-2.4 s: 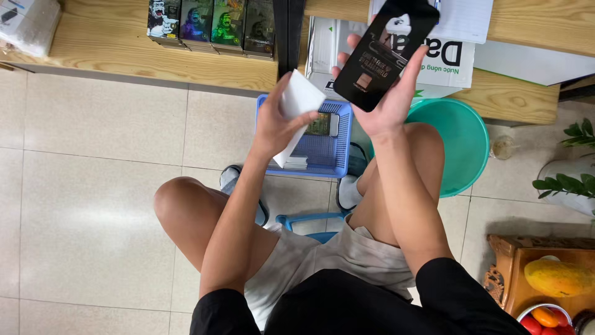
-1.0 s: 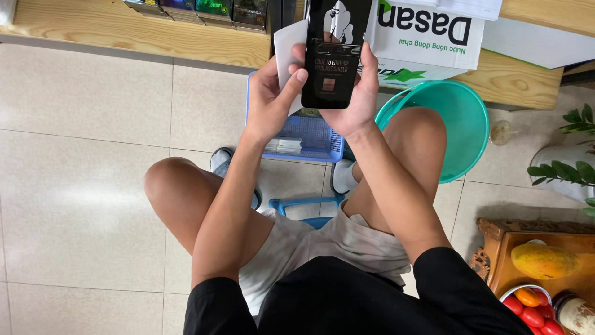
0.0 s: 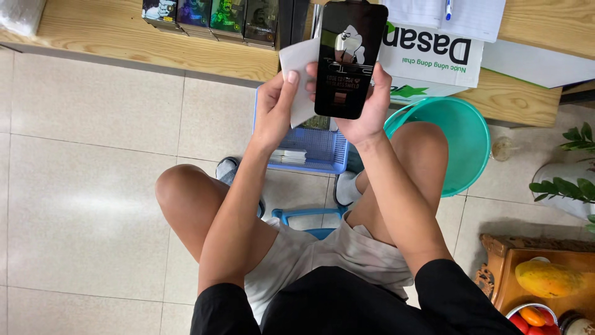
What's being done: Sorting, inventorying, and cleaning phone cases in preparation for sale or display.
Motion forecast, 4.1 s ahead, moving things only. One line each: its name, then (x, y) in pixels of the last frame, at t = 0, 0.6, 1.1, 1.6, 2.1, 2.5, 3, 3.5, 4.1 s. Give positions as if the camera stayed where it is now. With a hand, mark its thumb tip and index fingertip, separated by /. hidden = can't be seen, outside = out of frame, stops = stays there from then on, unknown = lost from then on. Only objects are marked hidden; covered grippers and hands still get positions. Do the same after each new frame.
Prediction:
black glass screen protector: (349, 60) (302, 72) (298, 77) (296, 80) (342, 53) (390, 49) (352, 55) (354, 82) hidden
white paper sleeve: (300, 82) (281, 75) (269, 70) (262, 66) (291, 98) (311, 121) (324, 137) (327, 143) (310, 119)
left hand: (294, 75)/(307, 89) (286, 69)/(298, 75) (277, 64)/(291, 63) (274, 68)/(285, 68) (282, 75)/(286, 100) (319, 106)/(309, 122) (331, 120)/(331, 131) (334, 120)/(340, 127) (307, 88)/(313, 98)
right hand: (377, 65)/(335, 61) (300, 96)/(322, 57) (329, 82)/(324, 64) (324, 86)/(320, 70) (335, 71)/(346, 44) (423, 52)/(385, 21) (376, 66)/(346, 35) (411, 47)/(369, 31) (360, 68)/(315, 75)

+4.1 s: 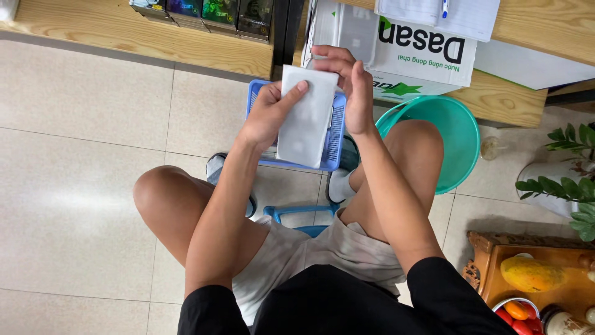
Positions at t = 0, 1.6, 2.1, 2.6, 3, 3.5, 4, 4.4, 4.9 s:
stack of white-sleeved screen protectors: (357, 33) hidden hidden (290, 78) (268, 77) (286, 84) (278, 92) (276, 89) (276, 83)
left hand: (304, 84)/(309, 95) (246, 63)/(250, 55) (266, 67)/(271, 68) (298, 83)/(270, 72) (281, 63)/(256, 53) (311, 82)/(263, 52) (277, 64)/(251, 53) (286, 64)/(256, 48) (293, 67)/(256, 43)

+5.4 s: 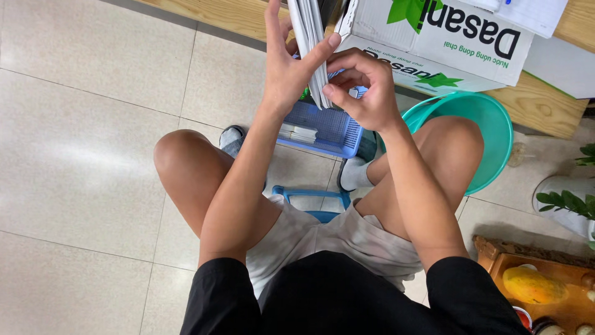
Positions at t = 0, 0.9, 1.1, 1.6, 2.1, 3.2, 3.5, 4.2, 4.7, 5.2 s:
stack of white-sleeved screen protectors: (311, 48) (270, 41) (256, 39) (224, 31) (248, 42) (269, 34) (278, 27) (398, 15) (400, 19) (400, 19)
shiny green-gold package: (326, 94) (326, 94) (326, 94) (323, 82) (328, 74) (324, 107) stops
blue and white pen: hidden hidden hidden hidden hidden hidden hidden hidden outside (555, 34)
left hand: (334, 39)/outside (251, 14)/(260, 10) (246, 12)/(253, 5) (212, 14)/(231, 1) (233, 12)/(249, 6) (289, 16)/(274, 11) (303, 9)/(236, 6) (325, 42)/(290, 18) (326, 51)/(307, 26) (343, 51)/(320, 24)
right hand: (325, 87)/(329, 74) (324, 70)/(316, 75) (326, 93)/(319, 94) (335, 93)/(330, 106) (332, 92)/(331, 94) (326, 114)/(328, 115) (314, 73)/(298, 73) (399, 31)/(417, 38) outside outside/(582, 13)

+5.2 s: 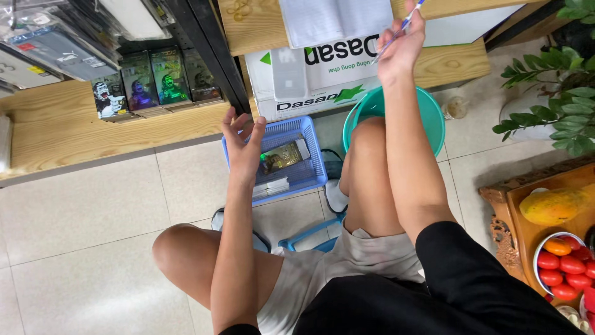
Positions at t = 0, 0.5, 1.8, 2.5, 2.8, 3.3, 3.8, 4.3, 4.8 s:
blue and white pen: (400, 30) hidden (481, 204) (383, 183) (381, 192) (381, 196) stops
lined notebook: (337, 19) (338, 12) (365, 172) (356, 170) (360, 163) (363, 157) stops
left hand: (259, 121)/(236, 110) (254, 126)/(234, 116) (354, 183)/(346, 188) (345, 180)/(345, 190) (341, 179)/(345, 196) stops
right hand: (421, 12)/(406, 10) (358, 17)/(345, 42) (505, 183)/(460, 187) (354, 174)/(353, 170) (347, 178)/(350, 178) stops

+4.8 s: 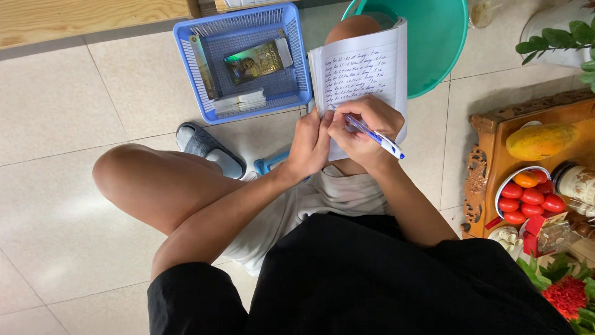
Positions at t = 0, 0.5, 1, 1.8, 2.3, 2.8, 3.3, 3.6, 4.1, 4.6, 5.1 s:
blue and white pen: (373, 135) (373, 136) (375, 135) (375, 136) (382, 134) (380, 135) (382, 136) (384, 136) (385, 136) stops
right hand: (337, 107)/(339, 112) (337, 107)/(340, 112) (342, 107)/(342, 112) (340, 108)/(341, 113) (346, 107)/(348, 111) (342, 106)/(346, 111) (344, 106)/(348, 110) (346, 106)/(349, 111) (351, 105)/(353, 110) (354, 107)/(354, 111) (358, 107)/(357, 109)

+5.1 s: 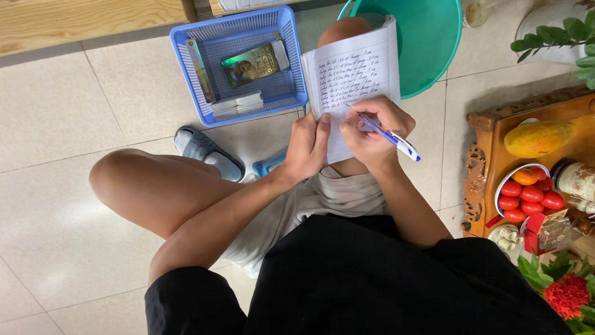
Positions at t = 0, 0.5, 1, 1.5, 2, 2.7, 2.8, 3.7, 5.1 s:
blue and white pen: (386, 135) (386, 135) (385, 134) (407, 131) (387, 129) (387, 132) (387, 132) (390, 131) (394, 132)
left hand: (324, 111)/(324, 130) (324, 111)/(324, 130) (324, 110)/(324, 130) (319, 113)/(321, 131) (342, 108)/(323, 126) stops
right hand: (354, 107)/(353, 110) (355, 107)/(354, 110) (355, 107)/(355, 109) (369, 105)/(372, 106) (357, 106)/(358, 108) (353, 104)/(354, 106) (354, 103)/(354, 107) (359, 102)/(359, 107) (365, 102)/(364, 105)

